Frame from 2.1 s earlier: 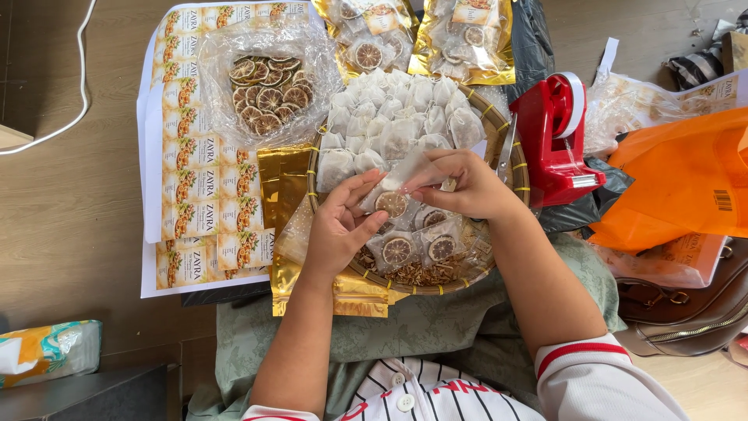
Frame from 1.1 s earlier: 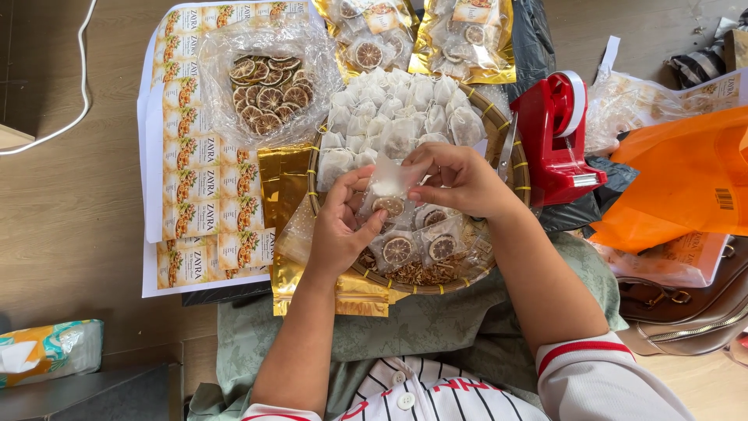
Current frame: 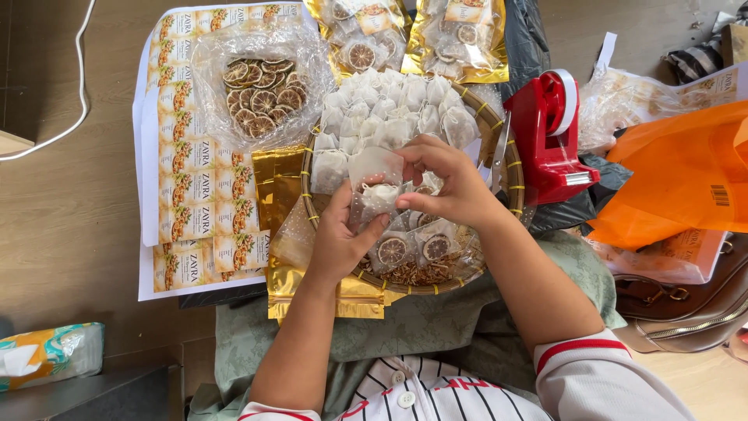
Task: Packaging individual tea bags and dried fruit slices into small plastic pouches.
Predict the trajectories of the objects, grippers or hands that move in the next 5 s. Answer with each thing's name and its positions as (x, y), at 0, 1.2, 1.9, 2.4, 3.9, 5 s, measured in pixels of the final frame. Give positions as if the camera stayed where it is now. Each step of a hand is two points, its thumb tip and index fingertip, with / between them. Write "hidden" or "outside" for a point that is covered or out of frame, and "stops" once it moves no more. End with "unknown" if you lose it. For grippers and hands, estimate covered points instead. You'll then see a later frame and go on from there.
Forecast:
left hand: (391, 221)/(378, 180) (364, 186)/(370, 172) (360, 181)/(375, 167) (355, 185)/(368, 173) (354, 185)/(359, 211) (372, 193)/(353, 197)
right hand: (391, 203)/(391, 163) (395, 184)/(391, 173) (402, 177)/(397, 163) (405, 177)/(396, 174) (390, 193)/(391, 191) (388, 197)/(387, 186)

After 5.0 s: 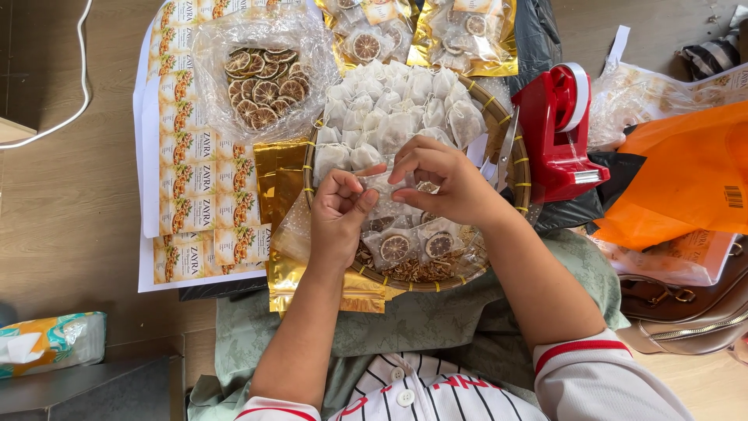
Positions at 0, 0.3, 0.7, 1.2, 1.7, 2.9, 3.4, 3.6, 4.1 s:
filled clear pouch with tea bag and citrus slice: (385, 194) (385, 191) (385, 186) (389, 178) (388, 181) (401, 240) (403, 250) (402, 250) (397, 246)
left hand: (376, 190)/(357, 193) (373, 188)/(354, 192) (372, 191)/(355, 192) (371, 188)/(359, 173) (366, 184)/(356, 174) (282, 195)/(293, 172) (302, 177)/(308, 168) (305, 176)/(311, 168) (310, 175)/(314, 167)
right hand: (392, 195)/(392, 182) (406, 186)/(391, 161) (401, 191)/(402, 173) (406, 177)/(411, 167) (412, 179)/(410, 174) (410, 255)/(407, 230) (409, 261)/(411, 238) (408, 258)/(406, 236) (412, 252)/(407, 231)

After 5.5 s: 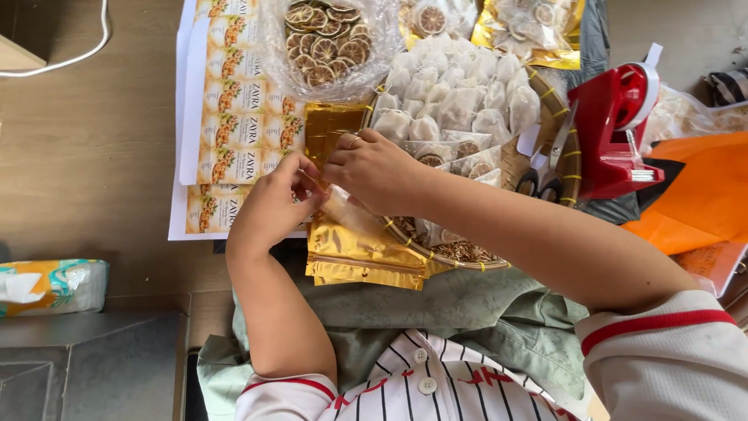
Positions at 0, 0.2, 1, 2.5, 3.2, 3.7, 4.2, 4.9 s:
small dotted translucent pouch: (348, 210) (347, 210) (350, 208) (460, 159) (458, 187) (458, 201) (459, 229) (467, 197)
left hand: (320, 200)/(315, 181) (321, 194)/(315, 180) (319, 200)/(334, 204) (452, 183)/(456, 180) (455, 189)/(450, 187) (457, 189)/(446, 199) (456, 212)/(447, 217) (453, 220)/(450, 180)
right hand: (355, 199)/(340, 179) (353, 197)/(341, 182) (363, 202)/(358, 197) (467, 176)/(465, 163) (472, 184)/(488, 139) (477, 198)/(473, 188) (478, 228)/(483, 223) (479, 207)/(480, 198)

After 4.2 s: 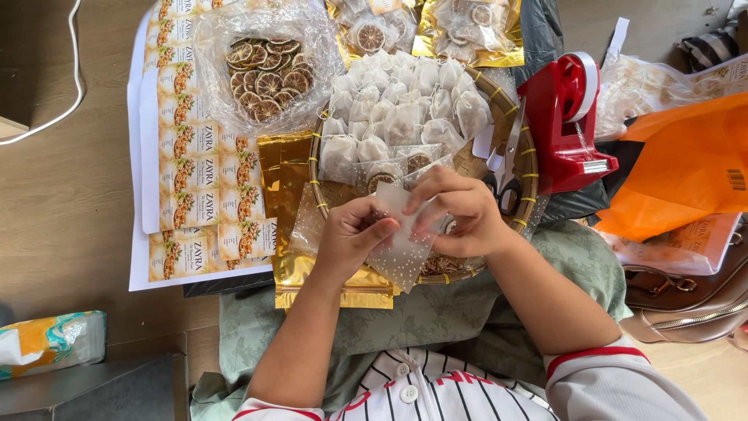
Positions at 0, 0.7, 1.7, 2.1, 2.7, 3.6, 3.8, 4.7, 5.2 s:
small dotted translucent pouch: (400, 240) (399, 208) (396, 214) (385, 208) (376, 209) (364, 180) (363, 178) (368, 180) (373, 180)
white tea bag: (441, 134) (441, 134) (441, 134) (441, 134) (441, 134) (437, 137) (442, 131) (406, 161) (399, 167)
left hand: (398, 222)/(393, 228) (390, 233)/(386, 192) (383, 226)/(395, 195) (388, 245)/(384, 181) (384, 237)/(376, 182) (376, 209)/(355, 163) (377, 210)/(356, 162) (386, 201)/(359, 153) (388, 199)/(365, 153)
right hand: (412, 239)/(417, 232) (412, 217)/(407, 209) (407, 226)/(395, 228) (402, 230)/(392, 230) (406, 212)/(394, 212) (454, 144)/(426, 125) (445, 131)/(432, 125) (411, 165)/(431, 155) (407, 175)/(427, 159)

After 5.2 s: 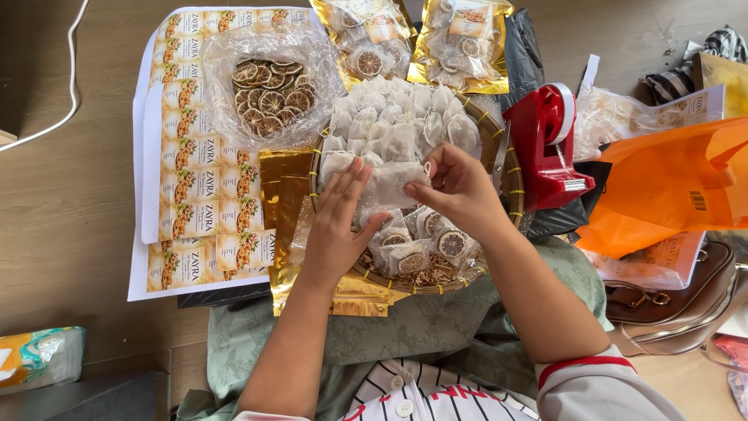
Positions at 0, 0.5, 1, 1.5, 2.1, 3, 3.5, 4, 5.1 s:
small dotted translucent pouch: (376, 194) (377, 196) (376, 197) (379, 196) (382, 196) (381, 196) (383, 198) (381, 197) (231, 179)
white tea bag: (399, 182) (387, 191) (377, 196) (374, 201) (378, 201) (376, 201) (377, 202) (377, 201) (232, 184)
left hand: (389, 212)/(370, 168) (391, 213)/(367, 167) (387, 210)/(361, 168) (370, 219)/(337, 161) (378, 219)/(363, 176) (378, 219)/(364, 178) (378, 216)/(364, 178) (378, 217)/(364, 178) (250, 189)/(202, 173)
right hand: (408, 189)/(427, 176) (402, 196)/(404, 186) (393, 213)/(388, 193) (407, 191)/(400, 190) (412, 159)/(390, 154) (396, 169)/(364, 121) (406, 144)/(380, 113) (401, 155)/(386, 184) (295, 121)/(289, 113)

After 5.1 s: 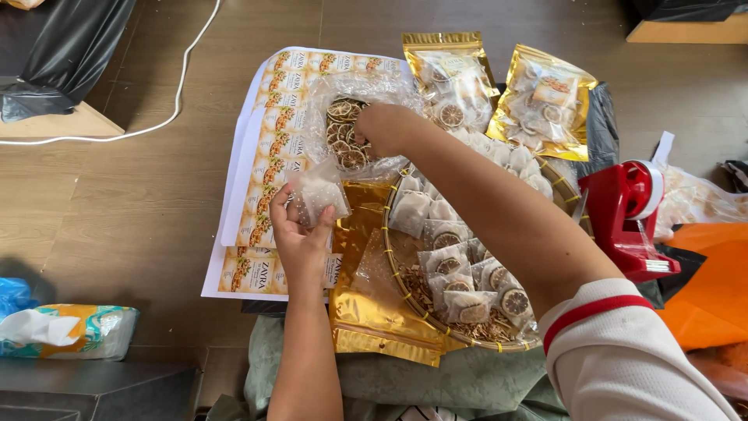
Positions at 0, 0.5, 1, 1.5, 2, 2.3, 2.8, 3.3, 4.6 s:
small dotted translucent pouch: (318, 195) (319, 197) (423, 233) (464, 254) (464, 249) (463, 246) (465, 242) (465, 245) (466, 252)
white tea bag: (319, 200) (320, 200) (422, 236) (460, 261) (457, 257) (457, 254) (457, 251) (458, 253) (459, 258)
dried citrus slice: hidden (366, 139) (442, 173) (473, 226) (473, 235) (472, 243) (468, 246) (465, 253) (463, 261)
left hand: (334, 207)/(293, 186) (332, 210)/(296, 187) (432, 256)/(414, 207) (468, 272)/(454, 223) (468, 268)/(453, 221) (466, 270)/(452, 221) (464, 275)/(453, 216) (464, 275)/(451, 217) (465, 271)/(457, 225)
right hand: (370, 151)/(365, 143) (374, 145)/(371, 137) (450, 180)/(450, 166) (483, 222)/(486, 216) (516, 219)/(490, 227) (491, 237)/(486, 242) (488, 239)/(484, 235) (489, 259)/(491, 249) (486, 261)/(484, 257)

